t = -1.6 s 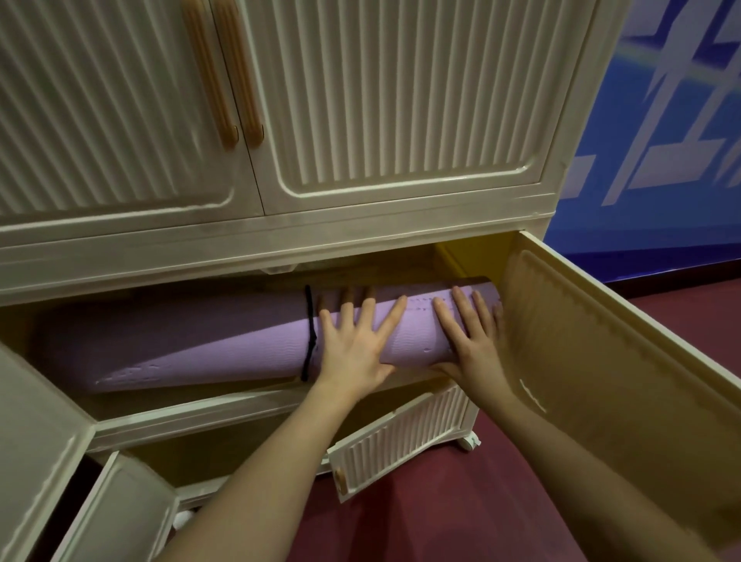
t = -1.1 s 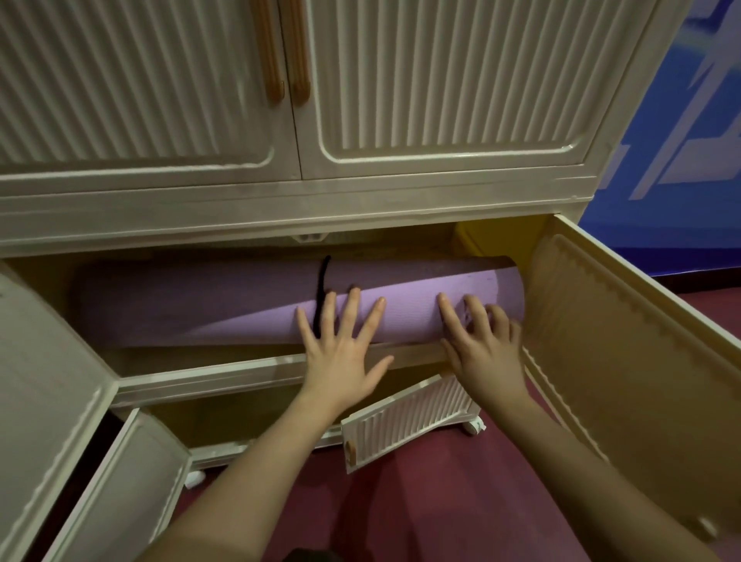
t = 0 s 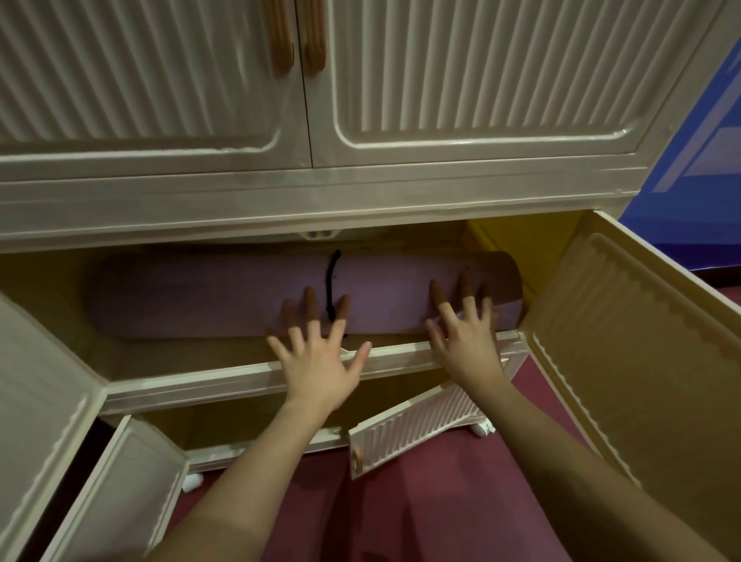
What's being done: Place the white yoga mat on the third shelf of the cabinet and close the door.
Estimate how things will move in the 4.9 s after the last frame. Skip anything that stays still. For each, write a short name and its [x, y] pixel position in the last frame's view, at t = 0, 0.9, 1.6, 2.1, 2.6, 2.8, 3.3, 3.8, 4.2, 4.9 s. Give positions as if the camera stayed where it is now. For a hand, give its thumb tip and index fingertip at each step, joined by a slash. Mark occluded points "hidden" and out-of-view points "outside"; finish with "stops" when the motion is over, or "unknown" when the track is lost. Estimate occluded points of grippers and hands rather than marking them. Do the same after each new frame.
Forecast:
purple rolled yoga mat: [307, 292] [310, 300] [304, 311] [306, 306] [315, 307] [314, 313] [312, 333] stops
white ribbed left cabinet door: [35, 411] [35, 411] [35, 411] [35, 411] [35, 411] [35, 411] [35, 411] [35, 411] outside [159, 389]
left hand: [369, 340]/[343, 303] [277, 362]/[255, 324] [230, 367]/[189, 327] [247, 343]/[210, 300] [250, 372]/[210, 328] [251, 382]/[208, 330] [202, 394]/[177, 343] outside outside [166, 468]/[147, 362]
right hand: [431, 321]/[437, 296] [289, 323]/[293, 282] [332, 337]/[356, 312] [340, 321]/[347, 288] [344, 344]/[354, 313] [351, 357]/[357, 321] [340, 352]/[351, 311] [152, 409]/[164, 326] outside [205, 522]/[231, 393]

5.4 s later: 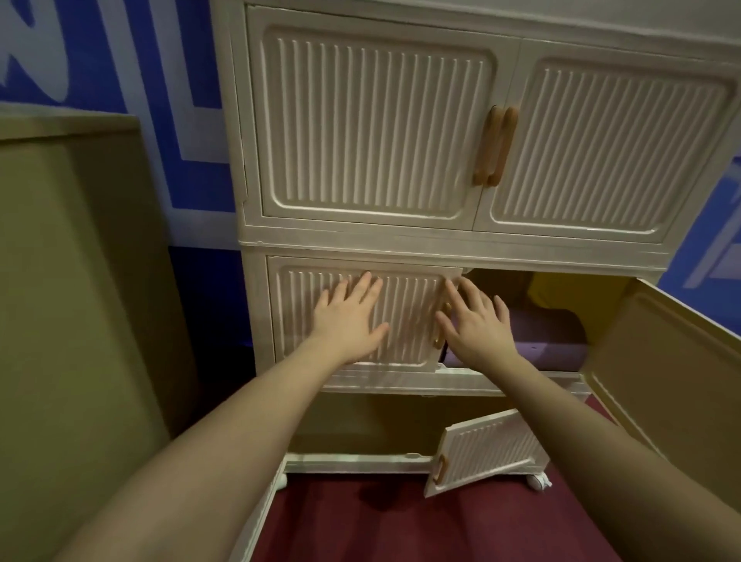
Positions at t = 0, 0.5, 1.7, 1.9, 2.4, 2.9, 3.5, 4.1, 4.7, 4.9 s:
white ribbed right cabinet door: [671, 388] [671, 388] [555, 344] [549, 338] [532, 325] [537, 324] [537, 324] [537, 324] [537, 324] hidden
left hand: [390, 317]/[382, 272] [510, 330]/[499, 281] [556, 364]/[547, 302] [520, 346]/[514, 287] [473, 340]/[469, 291] [513, 299]/[497, 254] unknown
right hand: [439, 309]/[447, 278] [561, 363]/[568, 336] [566, 363]/[561, 318] [539, 344]/[528, 304] [495, 335]/[493, 296] [584, 309]/[572, 287] unknown

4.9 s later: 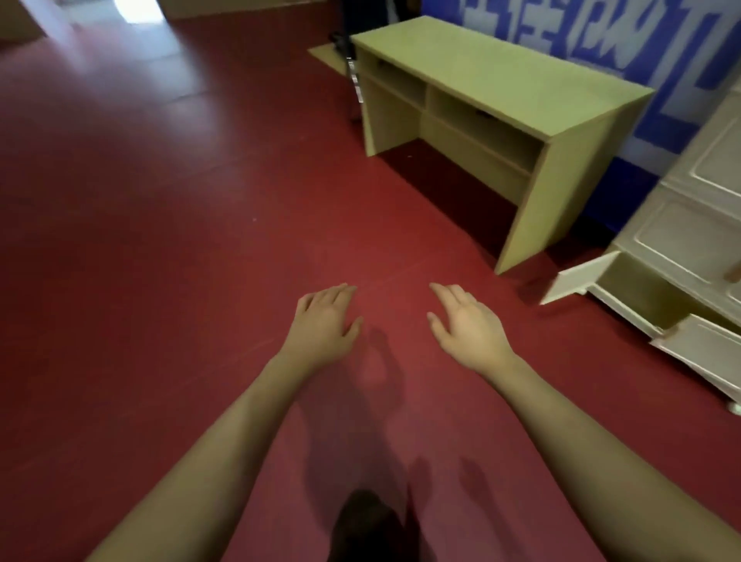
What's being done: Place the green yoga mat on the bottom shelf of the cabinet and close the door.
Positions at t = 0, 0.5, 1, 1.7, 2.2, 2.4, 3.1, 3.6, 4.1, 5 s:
left hand: [360, 314]/[355, 281] [73, 496]/[63, 450] outside outside outside outside outside outside outside outside
right hand: [429, 311]/[431, 280] [169, 472]/[186, 430] outside outside outside outside outside outside outside outside

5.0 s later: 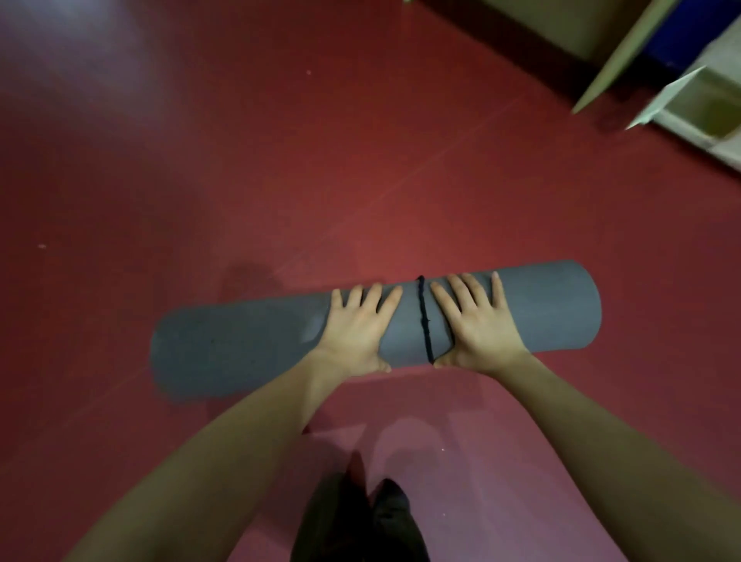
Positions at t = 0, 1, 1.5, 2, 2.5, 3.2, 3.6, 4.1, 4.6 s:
grey-green rolled yoga mat: [382, 328] outside outside outside outside outside outside outside [713, 169]
left hand: [393, 363]/[396, 281] outside outside outside outside outside outside outside [704, 175]/[734, 165]
right hand: [446, 385]/[444, 295] outside outside outside outside outside outside outside [716, 184]/[735, 182]

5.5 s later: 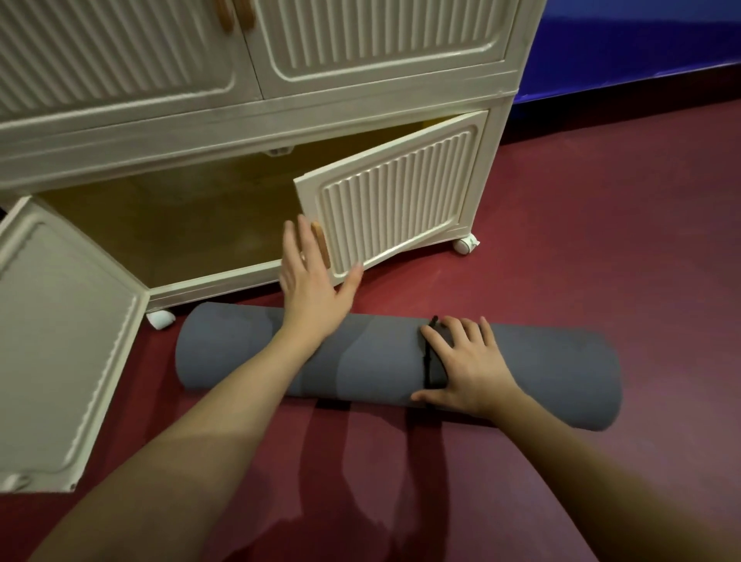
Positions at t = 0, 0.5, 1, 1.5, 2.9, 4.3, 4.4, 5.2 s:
grey-green rolled yoga mat: [391, 360] [392, 382] [379, 415] [384, 427] [354, 343] [326, 296] [324, 293] [296, 237]
white ribbed right cabinet door: [394, 195] [434, 214] [478, 229] [550, 220] stops
left hand: [361, 262]/[299, 216] [393, 331]/[371, 279] [452, 376]/[460, 320] [383, 478]/[411, 364] [338, 394]/[376, 307] [371, 352]/[395, 272] [369, 353]/[389, 274] [326, 296]/[325, 216]
right hand: [411, 399]/[428, 337] [405, 427]/[420, 359] [449, 443]/[472, 375] [440, 483]/[436, 364] [460, 366]/[498, 314] [404, 384]/[420, 302] [404, 378]/[417, 288] [392, 292]/[392, 212]

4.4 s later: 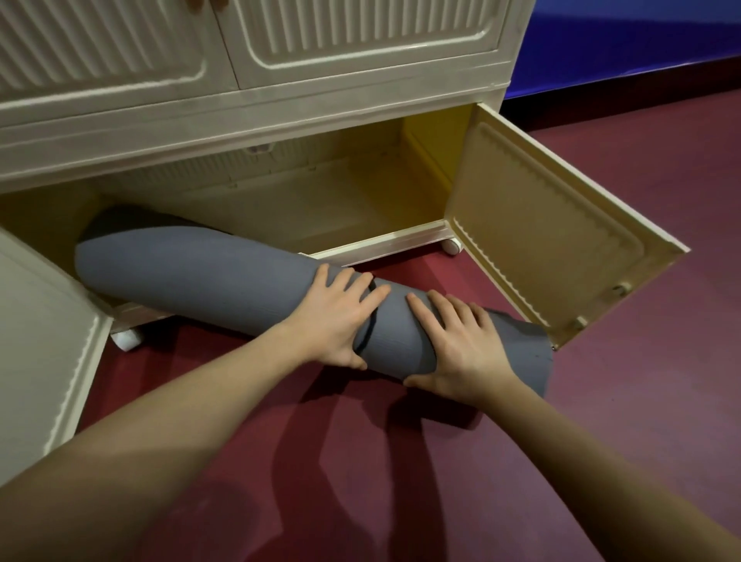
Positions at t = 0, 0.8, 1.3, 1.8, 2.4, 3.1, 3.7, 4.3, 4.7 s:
grey-green rolled yoga mat: [315, 304] [281, 244] [264, 220] [275, 230] [290, 234] [292, 222] [290, 221] [287, 214] [289, 207]
left hand: [366, 366]/[384, 280] [317, 307]/[312, 220] [318, 275]/[307, 192] [334, 277]/[318, 201] [284, 302]/[268, 213] [281, 272]/[266, 199] [279, 275]/[265, 198] [365, 265]/[357, 188] [340, 252]/[322, 198]
right hand: [405, 391]/[414, 293] [388, 299]/[385, 214] [388, 257]/[370, 160] [388, 264]/[377, 191] [371, 279]/[355, 198] [362, 255]/[349, 182] [353, 255]/[349, 188] [412, 253]/[394, 185] [418, 223]/[391, 181]

